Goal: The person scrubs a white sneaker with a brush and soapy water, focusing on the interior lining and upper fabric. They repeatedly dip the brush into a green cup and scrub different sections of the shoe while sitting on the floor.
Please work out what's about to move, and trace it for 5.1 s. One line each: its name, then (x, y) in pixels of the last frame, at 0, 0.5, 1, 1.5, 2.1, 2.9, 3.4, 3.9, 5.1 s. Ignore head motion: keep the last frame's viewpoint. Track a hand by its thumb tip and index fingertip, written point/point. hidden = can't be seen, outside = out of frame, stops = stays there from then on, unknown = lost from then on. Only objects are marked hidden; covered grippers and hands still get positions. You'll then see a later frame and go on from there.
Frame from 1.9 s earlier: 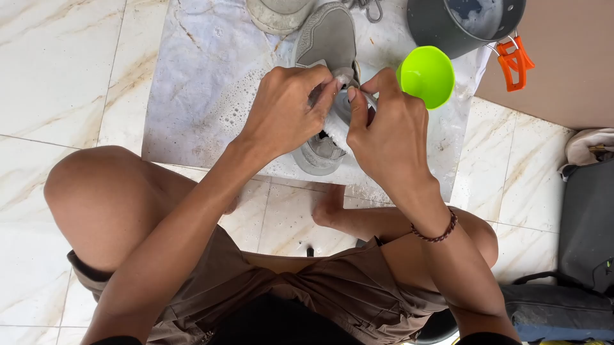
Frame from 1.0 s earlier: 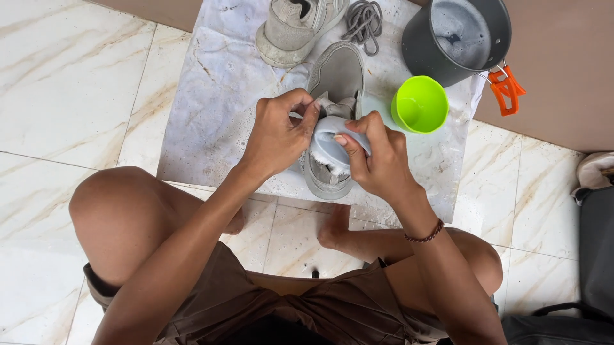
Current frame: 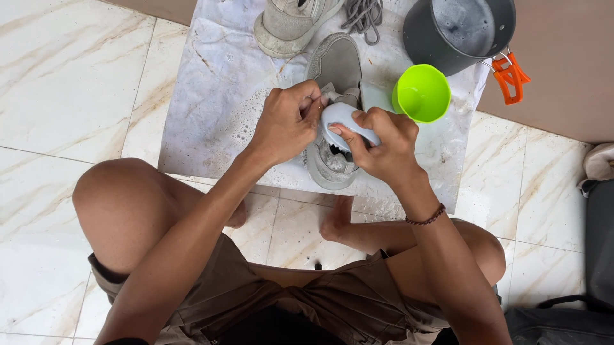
soapy grey-white sneaker: (334, 107) (332, 111) (332, 112) (335, 110) (337, 112) (340, 115) (343, 118) (340, 118) (341, 112)
pale blue scrub brush: (346, 127) (343, 151) (348, 125) (346, 138) (359, 155) (403, 115) (404, 107) (343, 157) (329, 164)
left hand: (320, 100)/(319, 115) (318, 99)/(320, 115) (315, 103)/(320, 117) (315, 101)/(309, 119) (319, 105)/(324, 119) (367, 98)/(358, 108) (364, 95)/(359, 110) (360, 96)/(349, 113) (348, 101)/(344, 115)
right hand: (338, 125)/(359, 125) (326, 154)/(350, 142) (335, 119)/(354, 120) (332, 137)/(356, 129) (343, 152)/(362, 144) (404, 98)/(412, 93) (391, 107)/(406, 116) (336, 141)/(352, 165) (310, 150)/(335, 169)

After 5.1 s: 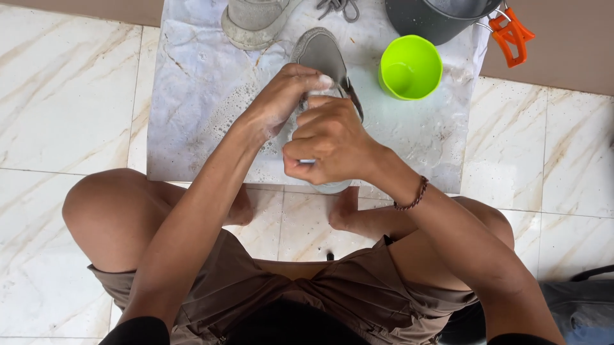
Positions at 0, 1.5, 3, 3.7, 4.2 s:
soapy grey-white sneaker: (322, 98) (316, 109) (321, 119) (322, 120) (317, 119)
pale blue scrub brush: (309, 155) (331, 142) (343, 132) (387, 87) (377, 95)
left hand: (328, 85)/(326, 101) (322, 84)/(326, 94) (329, 88)/(311, 107) (334, 98)/(336, 104) (331, 140)/(324, 138)
right hand: (287, 143)/(316, 160) (304, 137)/(331, 150) (329, 121)/(348, 142) (393, 41)/(419, 88) (378, 53)/(411, 97)

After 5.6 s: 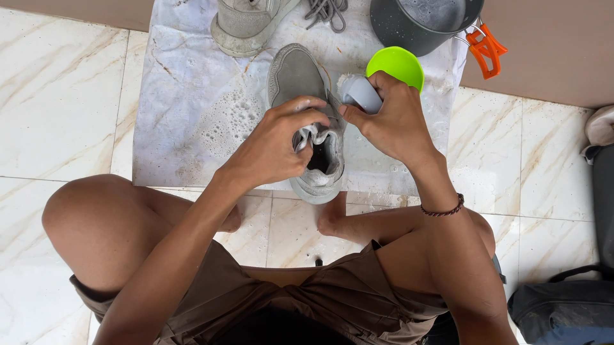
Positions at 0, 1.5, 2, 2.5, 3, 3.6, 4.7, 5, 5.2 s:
soapy grey-white sneaker: (308, 123) (302, 127) (281, 133) (283, 132) (279, 130) (282, 134) (286, 125) (284, 124) (285, 130)
pale blue scrub brush: (358, 94) (343, 101) (368, 63) (353, 79) (311, 93) (307, 99) (317, 68) (321, 68) (332, 98)
left hand: (307, 146)/(330, 129) (316, 110)/(336, 105) (249, 136)/(266, 151) (268, 179)/(249, 109) (246, 175)/(256, 128) (258, 179)/(258, 130) (255, 175)/(263, 130) (263, 172)/(263, 128) (265, 176)/(264, 129)
right hand: (346, 110)/(360, 92) (348, 73)/(359, 95) (366, 63)/(374, 62) (356, 71)/(360, 62) (294, 82)/(325, 88) (289, 94)/(312, 98) (297, 58)/(329, 69) (307, 62)/(329, 64) (320, 85)/(339, 94)

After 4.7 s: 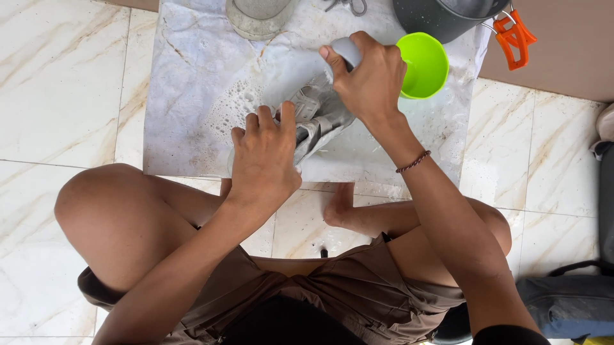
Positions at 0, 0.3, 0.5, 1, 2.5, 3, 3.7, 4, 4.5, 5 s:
soapy grey-white sneaker: (307, 117) (306, 116) (306, 123) (303, 119) (311, 113) (312, 116) (318, 117) (312, 117) (284, 115) (282, 116)
pale blue scrub brush: (342, 58) (346, 57) (356, 89) (368, 77) (367, 109) (359, 117) (380, 83) (388, 74) (370, 104) (346, 123)
left hand: (273, 168)/(284, 122) (281, 165)/(284, 121) (283, 169)/(285, 121) (279, 150)/(273, 113) (309, 122)/(275, 130) (301, 126)/(286, 92) (317, 134)/(286, 96) (305, 129)/(281, 109) (254, 158)/(270, 145) (259, 162)/(270, 147)
right hand: (322, 46)/(354, 58) (332, 50)/(354, 53) (344, 75)/(363, 85) (353, 57)/(371, 63) (358, 95)/(371, 117) (351, 105)/(357, 125) (376, 76)/(386, 91) (392, 69)/(401, 86) (374, 94)/(389, 116) (337, 118)/(346, 130)

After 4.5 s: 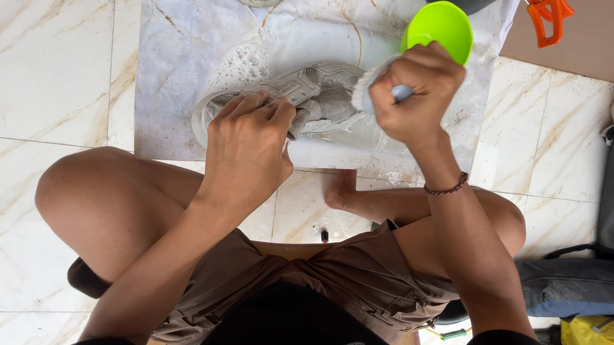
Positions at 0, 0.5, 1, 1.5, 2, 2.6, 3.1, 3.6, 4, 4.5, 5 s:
soapy grey-white sneaker: (288, 98) (286, 100) (290, 59) (273, 43) (254, 48) (273, 43) (271, 39) (264, 38) (262, 43) (254, 44) (253, 49)
pale blue scrub brush: (384, 86) (355, 106) (393, 66) (367, 51) (369, 57) stops
left hand: (255, 146)/(273, 133) (260, 150)/(272, 135) (257, 65)/(247, 83) (212, 48)/(211, 44) (194, 41)/(195, 48) (213, 44)/(205, 58) (210, 44)/(201, 64) (206, 45)/(199, 59) (208, 43)/(200, 60) (210, 37)/(200, 57) (201, 38)/(198, 59)
right hand: (390, 75)/(406, 101) (346, 102)/(356, 116) (395, 35)/(401, 69) (374, 62)/(382, 29) (377, 125)/(397, 106) (205, 128)/(243, 84) (236, 161)/(212, 160) (383, 128)/(421, 114) (299, 124)/(341, 94) (241, 146)/(291, 90) (242, 142)/(291, 88)

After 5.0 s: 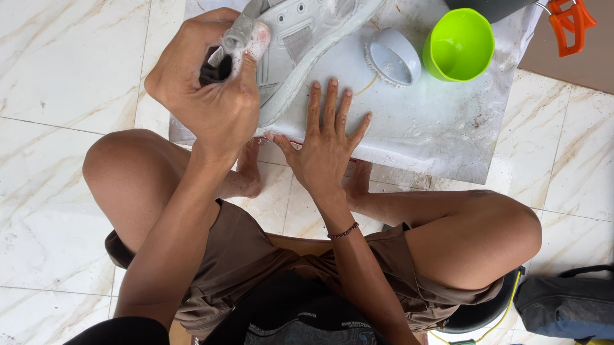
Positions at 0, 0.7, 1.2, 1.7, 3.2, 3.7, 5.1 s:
soapy grey-white sneaker: (296, 36) (293, 36) (292, 39) (293, 42) (288, 38) (281, 35) (282, 36)
left hand: (252, 25)/(247, 43) (247, 25)/(245, 43) (251, 24)/(240, 43) (252, 26)/(245, 45) (250, 15)/(241, 39) (235, 18)/(220, 43) (240, 19)/(226, 41)
right hand: (267, 133)/(316, 84) (270, 129)/(316, 85) (269, 130)/(317, 85) (270, 129)/(317, 85) (271, 132)/(312, 92) (253, 131)/(298, 87) (317, 102)/(363, 80)

